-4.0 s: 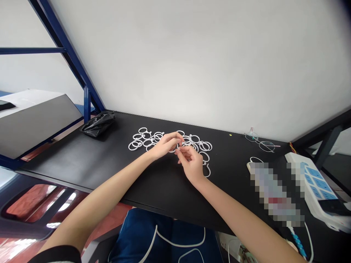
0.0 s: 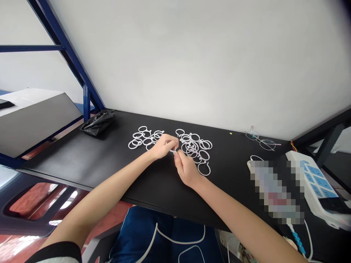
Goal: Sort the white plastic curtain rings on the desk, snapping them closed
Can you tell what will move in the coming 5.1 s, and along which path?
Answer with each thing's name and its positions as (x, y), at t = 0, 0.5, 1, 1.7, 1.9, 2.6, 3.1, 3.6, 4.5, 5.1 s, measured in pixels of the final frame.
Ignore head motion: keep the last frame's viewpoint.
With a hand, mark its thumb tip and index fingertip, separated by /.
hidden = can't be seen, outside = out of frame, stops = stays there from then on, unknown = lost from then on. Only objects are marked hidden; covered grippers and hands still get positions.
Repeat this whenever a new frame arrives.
white plastic curtain ring: (173, 151) (171, 147) (163, 146) (163, 146) (163, 146) hidden hidden hidden hidden hidden
white plastic curtain ring: hidden hidden hidden (180, 151) (180, 150) hidden hidden hidden (177, 144) (177, 145)
left hand: (176, 143)/(173, 151) (176, 140)/(170, 148) (172, 136)/(162, 137) (171, 141)/(161, 139) (171, 138)/(162, 137) (176, 145)/(176, 147) (176, 147)/(178, 148) (175, 149)/(175, 152) (181, 142)/(182, 144) (178, 139)/(183, 139)
right hand: (176, 155)/(178, 163) (176, 152)/(177, 161) (174, 154)/(174, 150) (185, 156)/(173, 149) (185, 156)/(173, 150) (185, 156)/(174, 153) (186, 157)/(174, 154) (183, 156)/(171, 158) (179, 154)/(172, 158) (182, 152)/(176, 158)

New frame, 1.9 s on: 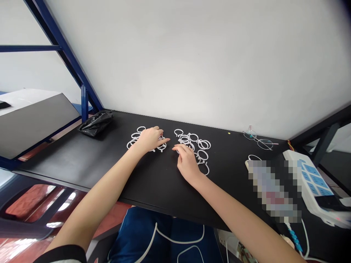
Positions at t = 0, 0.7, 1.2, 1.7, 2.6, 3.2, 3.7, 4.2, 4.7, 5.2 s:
white plastic curtain ring: (179, 150) hidden hidden hidden (176, 144) (175, 145) (174, 146) (175, 145) stops
left hand: (169, 139)/(160, 137) (175, 145)/(174, 147) (175, 147)/(177, 148) (174, 149)/(174, 152) (179, 142)/(181, 144) (176, 139)/(181, 139) (178, 138)/(180, 136) (178, 140)/(179, 141) (177, 138)/(180, 137) (179, 144)/(184, 142)
right hand: (183, 156)/(171, 151) (184, 156)/(172, 153) (185, 157)/(173, 154) (182, 156)/(170, 158) (178, 154)/(170, 158) (180, 152)/(174, 158) (180, 152)/(175, 157) (181, 152)/(174, 157) (183, 150)/(176, 153) (182, 148)/(180, 146)

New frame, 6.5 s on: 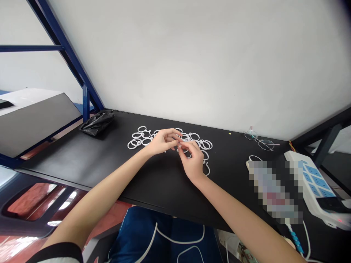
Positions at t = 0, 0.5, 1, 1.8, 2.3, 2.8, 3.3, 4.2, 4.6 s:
white plastic curtain ring: (177, 145) (178, 145) (177, 145) (174, 141) (173, 143) (173, 146) (173, 146) (169, 136) (170, 137)
left hand: (179, 144)/(182, 137) (178, 143)/(183, 140) (183, 152)/(185, 145) (186, 150)/(181, 143) (184, 142)/(179, 147) (183, 140)/(176, 150) (184, 142)/(176, 150) (178, 140)/(173, 138) (171, 138)/(170, 138)
right hand: (181, 147)/(178, 146) (183, 146)/(180, 146) (183, 147)/(181, 147) (183, 147)/(183, 146) (180, 148)/(177, 156) (179, 149)/(178, 159) (178, 150)/(178, 160) (175, 156)/(172, 157) (170, 159)/(170, 160)

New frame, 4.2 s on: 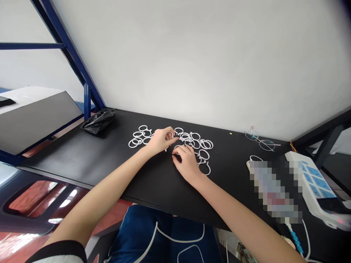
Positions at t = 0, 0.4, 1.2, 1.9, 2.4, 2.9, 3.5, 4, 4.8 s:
left hand: (178, 139)/(174, 138) (172, 137)/(171, 138) (172, 141)/(170, 140) (172, 138)/(170, 138) (183, 135)/(181, 145) (185, 142)/(184, 145) (182, 148)/(185, 139) (181, 150)/(187, 142) (182, 152)/(187, 143)
right hand: (175, 155)/(173, 156) (171, 159)/(170, 159) (174, 158)/(171, 160) (178, 153)/(172, 158) (178, 152)/(175, 159) (181, 150)/(178, 153) (182, 147)/(180, 142) (182, 147)/(180, 145) (183, 147)/(182, 146)

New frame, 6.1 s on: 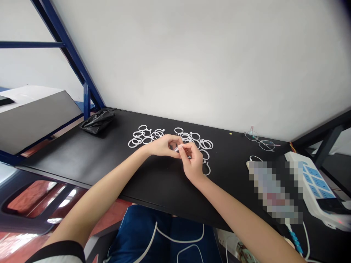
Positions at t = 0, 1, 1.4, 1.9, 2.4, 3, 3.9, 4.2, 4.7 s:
white plastic curtain ring: (175, 147) (174, 141) (174, 142) (173, 141) (173, 141) (173, 141) (169, 139) (168, 139) hidden
left hand: (180, 156)/(182, 151) (184, 149)/(182, 144) (184, 146)/(179, 148) (182, 145)/(179, 147) (184, 146)/(178, 147) (183, 147)/(178, 147) (171, 137)/(171, 136) (170, 138)/(169, 137) (174, 136)/(175, 132)
right hand: (180, 148)/(180, 150) (181, 147)/(182, 148) (179, 149)/(178, 157) (178, 149)/(178, 157) (179, 149)/(177, 157) (179, 149)/(177, 156) (176, 151)/(179, 139) stops

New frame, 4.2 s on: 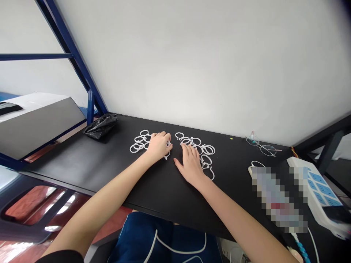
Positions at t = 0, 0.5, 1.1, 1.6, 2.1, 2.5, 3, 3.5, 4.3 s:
white plastic curtain ring: (180, 136) (180, 136) (182, 135) (193, 98) (210, 69) (207, 81) (207, 86) (200, 83) (197, 86)
left hand: (171, 144)/(170, 142) (175, 142)/(176, 137) (178, 138)/(181, 138) (191, 114)/(194, 117) (213, 108)/(213, 87) (216, 122)/(215, 101) (221, 124)/(217, 104) (214, 116)/(210, 101) (219, 120)/(208, 100)
right hand: (177, 157)/(180, 144) (175, 155)/(180, 144) (188, 149)/(185, 145) (198, 121)/(200, 103) (212, 95)/(215, 88) (208, 102)/(212, 100) (208, 99)/(213, 102) (215, 106)/(212, 95) (210, 112)/(211, 101)

